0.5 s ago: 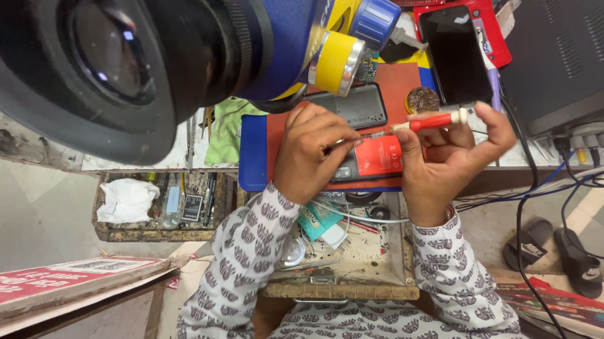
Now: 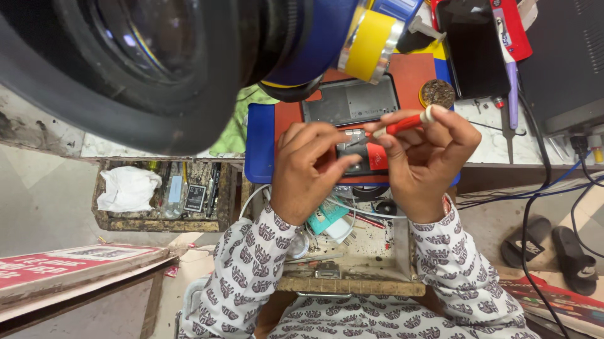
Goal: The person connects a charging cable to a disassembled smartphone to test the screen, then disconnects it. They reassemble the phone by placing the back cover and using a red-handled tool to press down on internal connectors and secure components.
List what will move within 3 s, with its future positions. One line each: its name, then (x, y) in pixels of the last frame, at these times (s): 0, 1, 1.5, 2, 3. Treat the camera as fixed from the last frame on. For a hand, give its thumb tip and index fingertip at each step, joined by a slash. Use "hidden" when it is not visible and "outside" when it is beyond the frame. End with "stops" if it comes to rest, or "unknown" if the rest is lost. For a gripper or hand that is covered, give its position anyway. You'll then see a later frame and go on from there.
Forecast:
red-handled screwdriver with white cap: (401, 125) (374, 111) (359, 106) (364, 101) (402, 93)
left hand: (357, 164)/(346, 137) (366, 181)/(324, 108) (372, 182)/(338, 128) (371, 182)/(317, 105) (362, 169)/(316, 102)
right hand: (383, 136)/(433, 116) (352, 122)/(391, 93) (357, 118)/(367, 89) (359, 109)/(373, 89) (382, 99)/(425, 80)

